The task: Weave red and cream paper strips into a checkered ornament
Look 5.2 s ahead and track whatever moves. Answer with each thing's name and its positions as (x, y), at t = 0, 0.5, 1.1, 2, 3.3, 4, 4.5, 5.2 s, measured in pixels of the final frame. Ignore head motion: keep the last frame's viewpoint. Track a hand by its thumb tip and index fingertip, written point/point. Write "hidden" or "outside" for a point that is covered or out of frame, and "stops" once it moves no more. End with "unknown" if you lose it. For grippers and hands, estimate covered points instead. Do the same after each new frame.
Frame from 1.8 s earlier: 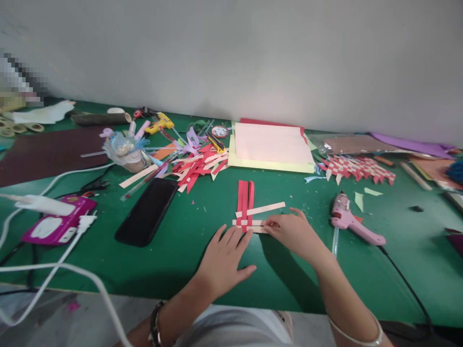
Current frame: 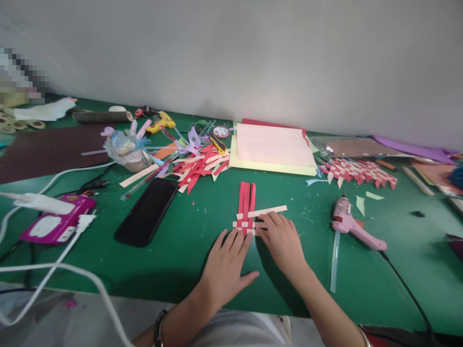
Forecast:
left hand: (259, 271)/(251, 235) (259, 271)/(251, 235) (259, 270)/(252, 236) (260, 270)/(251, 235) (259, 270)/(252, 235) (258, 271)/(252, 234) (254, 271)/(251, 229) (249, 276)/(248, 234)
right hand: (260, 225)/(258, 221) (258, 222)/(260, 232) (255, 221)/(257, 231) (261, 213)/(258, 209) (256, 219)/(259, 226) (258, 219)/(262, 227) (260, 219)/(266, 229) (258, 220)/(248, 219)

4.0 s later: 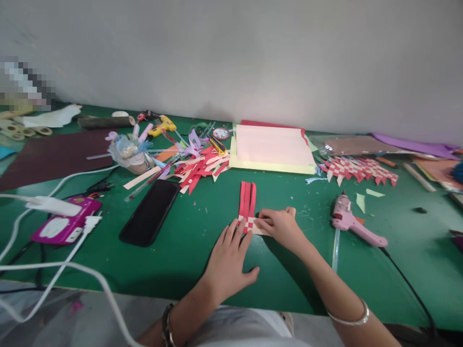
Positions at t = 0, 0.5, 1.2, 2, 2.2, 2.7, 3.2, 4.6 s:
left hand: (259, 269)/(253, 233) (255, 269)/(252, 228) (250, 274)/(249, 233) (245, 240)/(246, 228) (240, 237)/(242, 237) (236, 240)/(241, 240) (235, 242)/(242, 240) (236, 243)/(248, 238)
right hand: (259, 217)/(262, 226) (261, 218)/(266, 228) (258, 219)/(249, 218) (248, 238)/(246, 218) (246, 236)/(247, 218) (248, 235)/(248, 220) (249, 229)/(249, 220) (240, 207)/(234, 194)

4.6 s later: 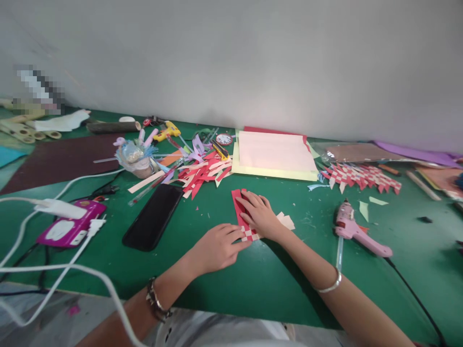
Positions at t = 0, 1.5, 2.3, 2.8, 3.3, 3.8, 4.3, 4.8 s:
left hand: (238, 250)/(250, 245) (246, 260)/(251, 238) (247, 241)/(244, 239) (243, 241)/(244, 241) (240, 259)/(246, 244) (237, 260)/(246, 246) (242, 273)/(250, 244) (244, 273)/(254, 242)
right hand: (243, 213)/(236, 199) (257, 246)/(248, 234) (252, 240)/(249, 236) (250, 239)/(248, 238) (255, 250)/(245, 243) (262, 259)/(253, 243) (270, 237)/(268, 240) (270, 236)/(264, 225)

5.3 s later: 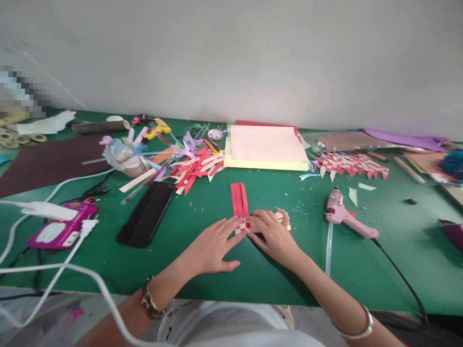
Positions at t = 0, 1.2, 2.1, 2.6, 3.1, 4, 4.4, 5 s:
pink hot glue gun: (343, 214) (343, 214) (343, 214) (342, 212) (366, 205) (289, 231) (291, 230) (301, 229)
left hand: (236, 263)/(248, 232) (250, 236)/(245, 236) (235, 224)/(242, 231) stops
right hand: (251, 230)/(245, 221) (252, 233)/(251, 245) (279, 243)/(272, 227) (335, 220)/(345, 206) (360, 217)/(353, 217) (291, 242)/(299, 249) (294, 242)/(299, 249) (304, 244)/(312, 251)

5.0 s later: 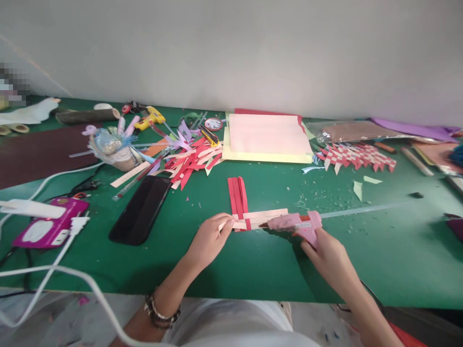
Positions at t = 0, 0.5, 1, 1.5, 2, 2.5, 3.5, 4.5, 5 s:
pink hot glue gun: (302, 226) (314, 225) (328, 224) (338, 225) (338, 226) (314, 227) (336, 227) (346, 200) (349, 203)
right hand: (305, 240)/(313, 247) (316, 241)/(328, 247) (327, 242)/(340, 248) (337, 243)/(351, 248) (337, 242)/(354, 251) (309, 240)/(327, 250) (332, 243)/(349, 252) (355, 204)/(358, 209) (238, 222)/(236, 219)

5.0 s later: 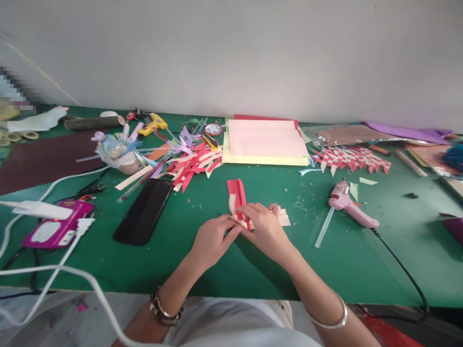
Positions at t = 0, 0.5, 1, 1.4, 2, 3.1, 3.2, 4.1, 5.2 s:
left hand: (238, 225)/(243, 229) (245, 240)/(246, 230) (246, 242)/(247, 231) (246, 242)/(246, 230) (246, 240)/(246, 232) (245, 241)/(246, 230) (245, 240)/(245, 230) (244, 239)/(244, 231) (234, 225)/(241, 223)
right hand: (237, 222)/(236, 219) (273, 217)/(272, 218) (287, 222)/(281, 221) (286, 222)/(281, 219) (287, 221)/(283, 219) (260, 241)/(253, 228) (263, 240)/(256, 228) (277, 237)/(270, 226) (271, 214)/(266, 204)

